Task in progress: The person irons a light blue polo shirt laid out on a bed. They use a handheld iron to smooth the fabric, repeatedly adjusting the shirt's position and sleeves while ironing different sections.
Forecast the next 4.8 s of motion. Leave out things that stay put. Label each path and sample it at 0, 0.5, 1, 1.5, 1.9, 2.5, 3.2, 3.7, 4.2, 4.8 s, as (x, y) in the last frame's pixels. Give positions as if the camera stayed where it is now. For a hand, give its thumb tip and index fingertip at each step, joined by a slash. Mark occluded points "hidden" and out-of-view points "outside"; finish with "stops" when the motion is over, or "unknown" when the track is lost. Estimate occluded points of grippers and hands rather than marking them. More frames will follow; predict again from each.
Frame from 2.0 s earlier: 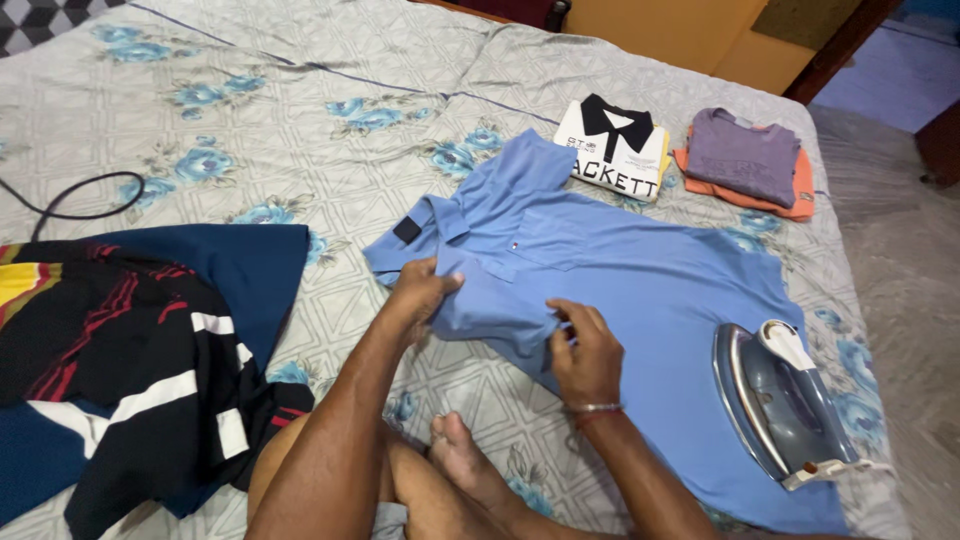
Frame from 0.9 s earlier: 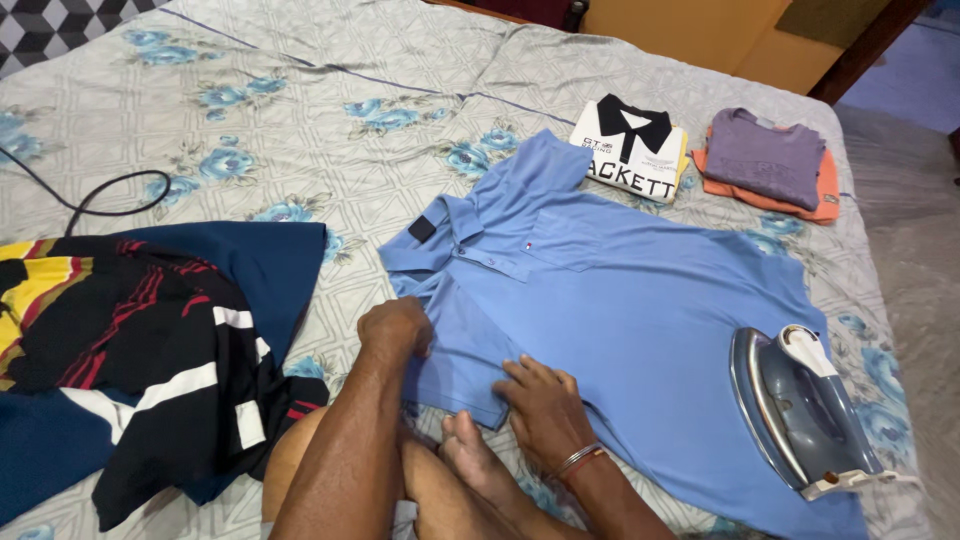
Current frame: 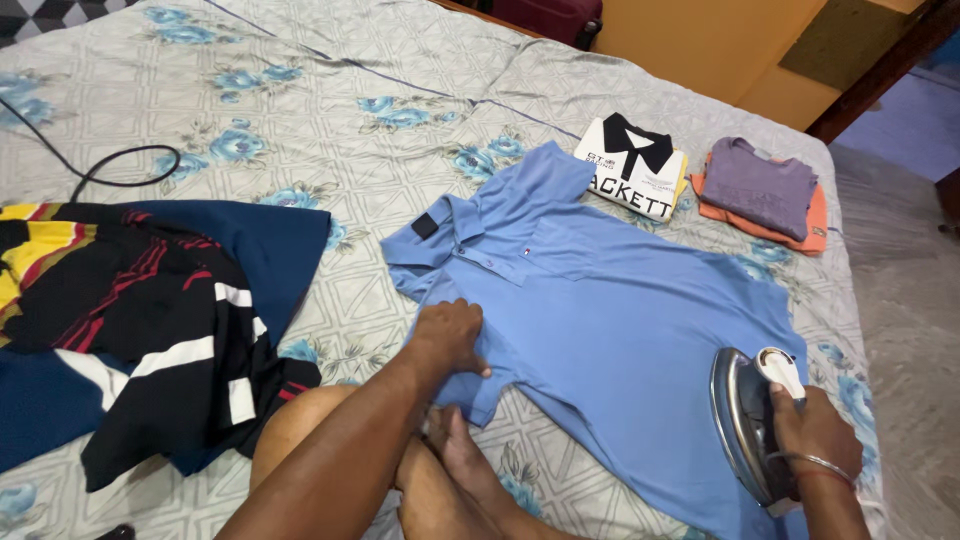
light blue polo shirt: (612, 315) (610, 317) (587, 310) stops
grey and white clothes iron: (758, 424) (756, 425) (624, 404) (446, 320) (453, 335) (439, 333) (438, 349) (426, 362) (435, 373) (447, 379)
left hand: (484, 373)/(468, 322) (456, 392)/(439, 319) (405, 362)/(399, 334) (405, 354)/(403, 344) (399, 354)/(400, 339) (402, 359)/(402, 366) (395, 351)/(395, 361) (371, 298)/(374, 297) (378, 293)/(382, 291) (379, 298)/(383, 294)
right hand: (774, 390)/(797, 397) (772, 390)/(792, 402) (652, 378)/(666, 372) (463, 289)/(484, 294) (462, 300)/(486, 307) (448, 299)/(475, 311) (440, 323)/(470, 326) (424, 339)/(451, 340) (439, 356)/(461, 352) (444, 361)/(469, 360)

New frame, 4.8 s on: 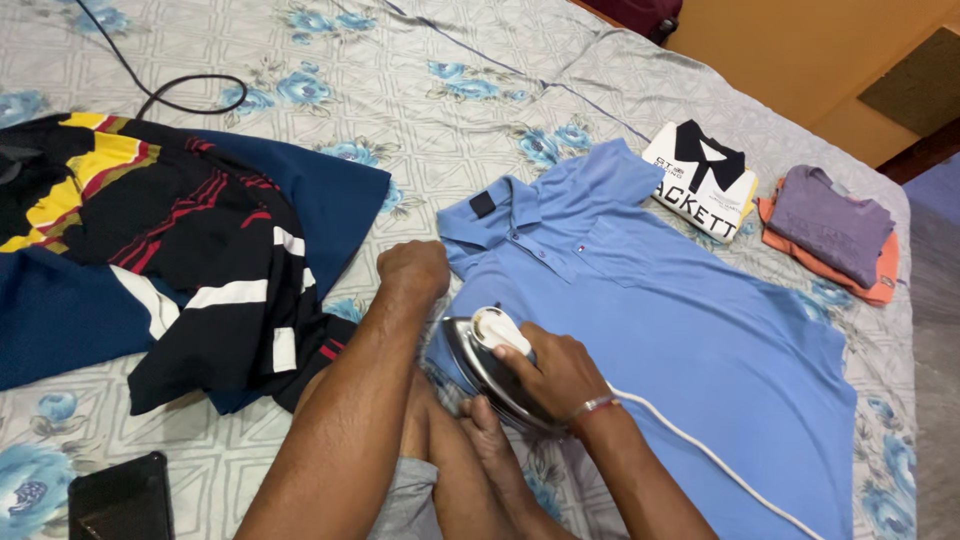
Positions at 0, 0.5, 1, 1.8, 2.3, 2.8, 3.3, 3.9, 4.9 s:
light blue polo shirt: (645, 330) (645, 330) (645, 330) (661, 348) (689, 365) (662, 353) (651, 345) (643, 331) (630, 322)
grey and white clothes iron: (502, 368) (511, 366) (653, 418) (844, 508) (844, 508) (844, 508) (844, 508) (793, 479) (497, 310)
left hand: (432, 268)/(434, 265) (444, 292)/(442, 288) (445, 296)/(441, 287) (472, 299)/(449, 297) (422, 336)/(417, 323) (428, 299)/(405, 283) (405, 294)/(383, 295) (464, 288)/(448, 261) (435, 227)/(429, 225)
right hand: (497, 347)/(519, 350) (510, 339)/(537, 352) (658, 394)/(672, 389) (607, 469)/(625, 433) (597, 497)/(593, 470) (591, 488)/(590, 461) (581, 497)/(568, 456) (813, 442)/(828, 458) (505, 273)/(526, 289)

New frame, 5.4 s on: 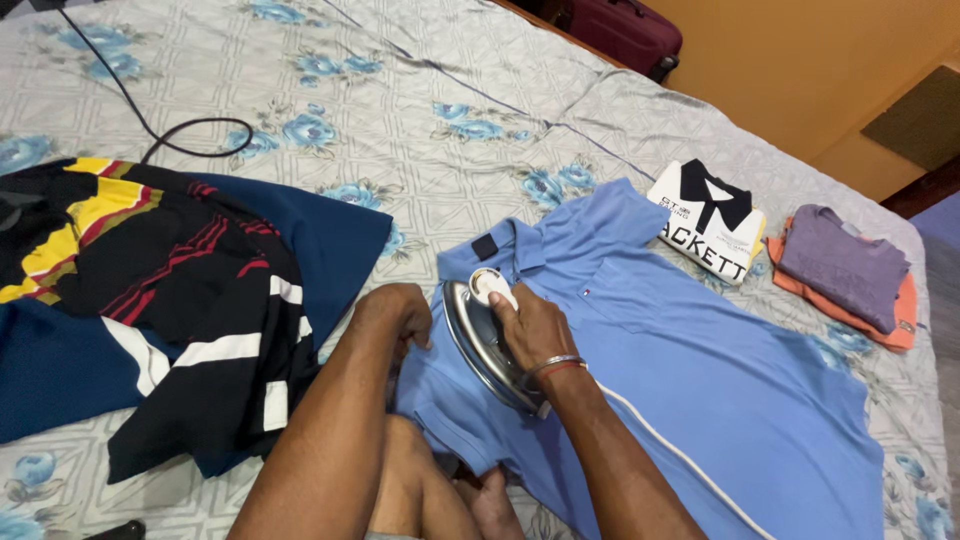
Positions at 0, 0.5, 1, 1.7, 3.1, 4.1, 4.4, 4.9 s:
light blue polo shirt: (645, 372) (645, 372) (645, 372) (645, 372) (645, 372) (645, 372) (668, 395) (664, 389)
grey and white clothes iron: (492, 341) (493, 354) (555, 354) (799, 529) outside outside outside outside
left hand: (424, 347)/(409, 345) (406, 353)/(401, 349) (462, 324)/(469, 307) (490, 392)/(486, 289) (473, 391)/(478, 307) (491, 394)/(496, 317) (472, 328)/(443, 294) (455, 301)/(429, 297)
right hand: (495, 296)/(515, 311) (500, 316)/(524, 323) (558, 309)/(579, 321) (825, 483)/(842, 500) outside (954, 513)/outside outside outside

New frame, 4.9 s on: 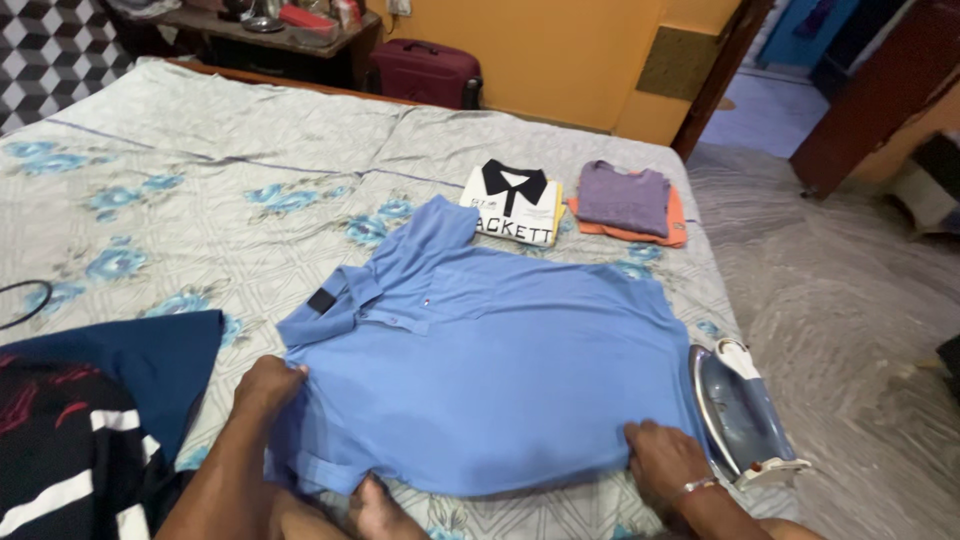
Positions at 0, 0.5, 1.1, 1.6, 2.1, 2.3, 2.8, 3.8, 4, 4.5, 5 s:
light blue polo shirt: (498, 357) (489, 370) (487, 395) (488, 387) (468, 372) (469, 386) (467, 370) (481, 369) (486, 376) (494, 374) (494, 370)
left hand: (305, 366)/(283, 375) (253, 408)/(225, 407) (299, 347)/(275, 341) (320, 313)/(292, 310) (347, 288)/(324, 292) (358, 273)/(337, 273) (347, 264)/(329, 269) (485, 418)/(489, 373) (516, 458)/(523, 416) (511, 468)/(519, 432) (518, 418)/(516, 381)
right hand: (639, 455)/(632, 439) (640, 484)/(635, 480) (605, 494)/(619, 472) (609, 456)/(612, 452) (603, 455)/(601, 451) (620, 459)/(615, 459) (630, 293)/(640, 287) (654, 408)/(659, 383) (658, 410)/(655, 382) (648, 399)/(644, 385) (596, 369)/(614, 343)

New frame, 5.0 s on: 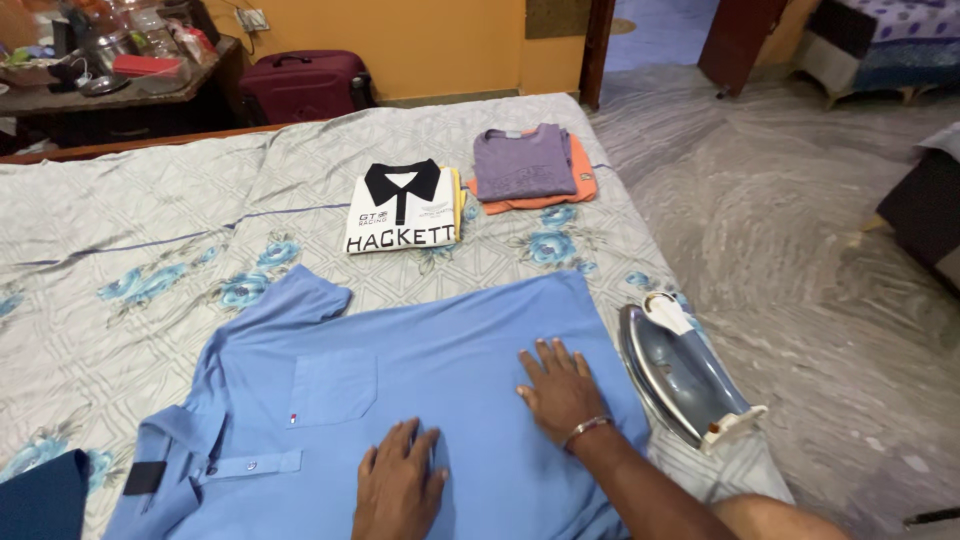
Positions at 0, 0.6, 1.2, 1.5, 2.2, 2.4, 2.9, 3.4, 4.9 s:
left hand: (444, 474)/(434, 428) (467, 332)/(454, 309) (494, 332)/(477, 305) (505, 338)/(475, 299) (274, 404)/(236, 370) (220, 399)/(181, 379) (145, 427)/(135, 435) (187, 399)/(173, 385) (330, 390)/(299, 355)
right hand: (525, 382)/(538, 345) (524, 368)/(537, 334) (520, 372)/(531, 333) (524, 372)/(536, 335) (526, 375)/(535, 339) (528, 375)/(537, 339) (534, 378)/(542, 344) (536, 378)/(544, 342) (536, 383)/(567, 340)

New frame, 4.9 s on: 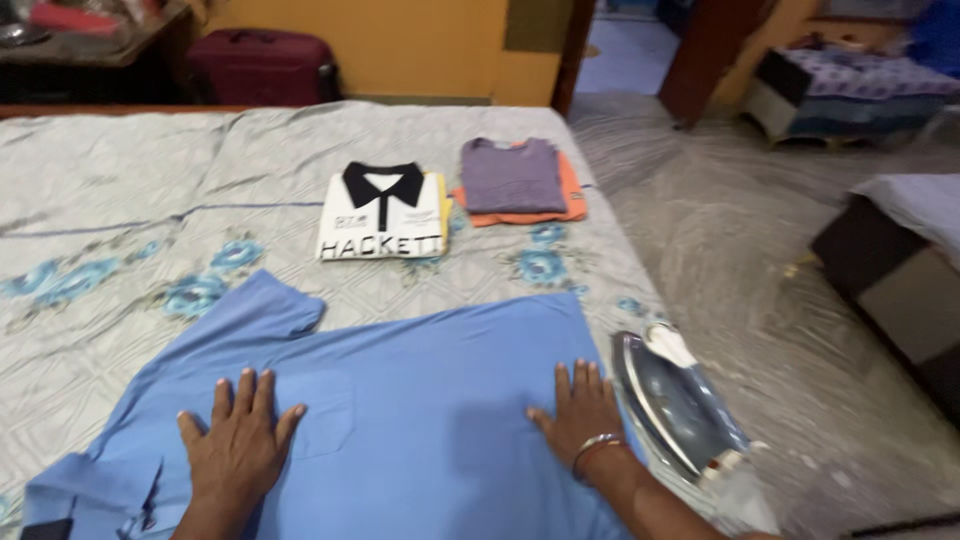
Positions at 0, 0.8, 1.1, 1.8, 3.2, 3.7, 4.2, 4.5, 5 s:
grey and white clothes iron: (678, 405) (663, 389) (589, 382) (566, 323) (550, 381) (543, 341) (489, 389) (511, 347) (490, 381)
left hand: (306, 412)/(271, 370) outside/(619, 521) outside/(607, 535) (610, 528)/(613, 517) (424, 479)/(405, 415) (432, 490)/(407, 420) (435, 501)/(430, 453) (444, 509)/(434, 460) (441, 510)/(434, 483)
right hand: (532, 410)/(563, 365) (654, 358)/(669, 359) (586, 358)/(600, 357) (559, 290)/(579, 292) (534, 343)/(563, 355) (533, 302)/(558, 310) (475, 362)/(503, 358) (502, 308)/(531, 305) (479, 355)/(501, 351)

